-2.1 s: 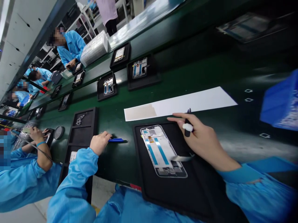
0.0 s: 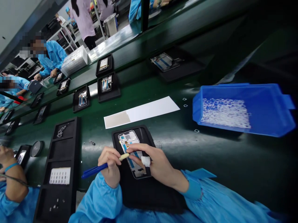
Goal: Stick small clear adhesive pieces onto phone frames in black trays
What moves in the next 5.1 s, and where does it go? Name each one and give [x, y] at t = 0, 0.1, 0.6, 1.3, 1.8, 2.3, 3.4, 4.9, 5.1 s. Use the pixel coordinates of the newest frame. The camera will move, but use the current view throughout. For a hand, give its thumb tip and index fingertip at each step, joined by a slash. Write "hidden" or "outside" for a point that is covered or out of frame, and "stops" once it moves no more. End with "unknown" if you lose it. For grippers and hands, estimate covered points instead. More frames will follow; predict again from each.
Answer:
blue pen-shaped tool with cream tip: [105, 166] [104, 164] [107, 162] [109, 150] [108, 153] [100, 153] [118, 138] [117, 136] [117, 136]
black tweezers with white tape: [146, 162] [146, 162] [150, 155] [149, 152] [148, 154] [249, 105] [145, 138] stops
left hand: [109, 159]/[120, 164] [108, 157]/[118, 164] [119, 157]/[120, 159] [117, 152]/[117, 151] [118, 153]/[117, 151] [110, 150]/[110, 149] [127, 140]/[127, 138] [127, 137]/[126, 136] [126, 137]/[125, 136]
right hand: [132, 155]/[127, 147] [132, 155]/[127, 147] [132, 153]/[132, 142] [134, 153]/[132, 141] [135, 152]/[131, 140] [228, 109]/[220, 98] [144, 142]/[138, 138] stops

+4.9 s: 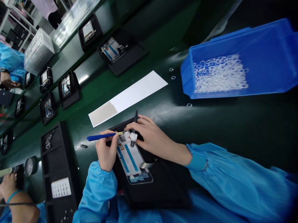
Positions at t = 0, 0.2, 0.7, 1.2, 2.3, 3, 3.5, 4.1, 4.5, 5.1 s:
blue pen-shaped tool with cream tip: [105, 136] [105, 137] [100, 136] [102, 137] [107, 139] [114, 136] [115, 136] [87, 139] [126, 145] [118, 119]
black tweezers with white tape: [134, 131] [134, 131] [131, 131] [134, 134] [135, 130] [135, 130] [135, 130] [134, 131] [138, 129] [127, 95]
left hand: [115, 135]/[114, 134] [115, 135]/[114, 134] [112, 134]/[108, 134] [113, 135]/[109, 134] [117, 137]/[117, 134] [119, 136]/[121, 133] [121, 135]/[123, 133] [99, 136]/[98, 136] [116, 142]/[121, 134] [110, 122]/[115, 113]
right hand: [134, 133]/[126, 132] [134, 133]/[126, 132] [133, 131]/[124, 132] [125, 134]/[125, 134] [135, 130]/[128, 130] [135, 130]/[128, 131] [135, 130]/[128, 130] [134, 130]/[127, 130] [133, 124]/[128, 125] [119, 98]/[120, 102]

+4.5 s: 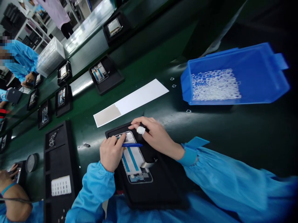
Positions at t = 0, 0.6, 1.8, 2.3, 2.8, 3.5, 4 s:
blue pen-shaped tool with cream tip: [128, 145] [122, 121] [122, 123] [113, 119] [119, 127] [121, 127] [125, 128]
black tweezers with white tape: [141, 129] [132, 98] [126, 99] [139, 109] [142, 127] stops
left hand: [119, 142]/[124, 134] [114, 123]/[119, 114] [113, 124]/[120, 114] [110, 121]/[115, 114] [123, 130]/[122, 133] stops
right hand: [136, 125]/[132, 126] [124, 101]/[125, 105] [120, 101]/[125, 103] [129, 107]/[135, 112] [130, 127]/[134, 132] [131, 127]/[137, 132] [132, 127]/[138, 133]

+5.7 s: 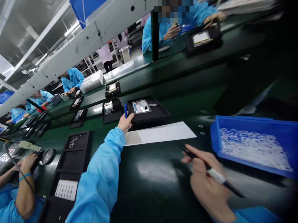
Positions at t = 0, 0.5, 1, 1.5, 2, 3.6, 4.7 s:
blue pen-shaped tool with cream tip: [126, 112] [86, 118] [85, 121] [109, 120] hidden outside [107, 166]
black tweezers with white tape: [212, 172] [173, 163] [168, 154] [170, 153] [169, 152] [174, 145] hidden
black tray with phone frame: [147, 111] [133, 102] stops
black tray with phone frame: [78, 117] [77, 116] [78, 117] [106, 107] [144, 184] [149, 193] [149, 192]
left hand: [133, 115]/[128, 113] [88, 119]/[86, 118] [85, 124]/[83, 122] [107, 122]/[105, 120] outside outside [102, 167]/[105, 162]
right hand: [195, 156]/[184, 147] [163, 156]/[157, 147] [158, 148]/[153, 142] [162, 145]/[155, 142] [156, 149]/[158, 141] [162, 139]/[162, 135] unknown

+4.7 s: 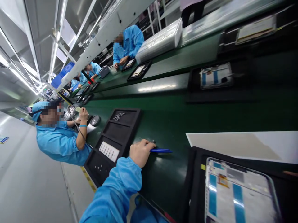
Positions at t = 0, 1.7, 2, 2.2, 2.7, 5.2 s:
blue pen-shaped tool with cream tip: [156, 151] [245, 217] [170, 165] [181, 159] [199, 165] [188, 160]
left hand: [149, 149]/[155, 146] [256, 193]/[275, 196] [178, 165]/[208, 177] [212, 158]/[205, 163] [234, 175]/[228, 174] [214, 169]/[207, 167]

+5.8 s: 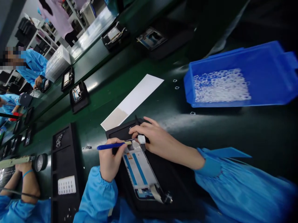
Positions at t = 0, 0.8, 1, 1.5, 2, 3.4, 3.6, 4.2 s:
blue pen-shaped tool with cream tip: [114, 146] [117, 142] [121, 142] [93, 147] [136, 154] [126, 122] [126, 121] [123, 135]
black tweezers with white tape: [141, 138] [140, 137] [140, 137] [140, 137] [141, 137] [133, 102] [133, 101] [151, 134]
left hand: [124, 143]/[122, 143] [127, 141]/[124, 141] [129, 141]/[127, 140] [107, 143]/[110, 143] [125, 148]/[130, 143] [119, 123]/[127, 117] [118, 123]/[127, 117] [126, 138]/[126, 143]
right hand: [142, 138]/[130, 136] [142, 138]/[131, 136] [143, 138]/[131, 136] [143, 138]/[130, 136] [140, 132]/[129, 131] [126, 106]/[130, 106] [125, 104]/[130, 104] [135, 135]/[142, 140]

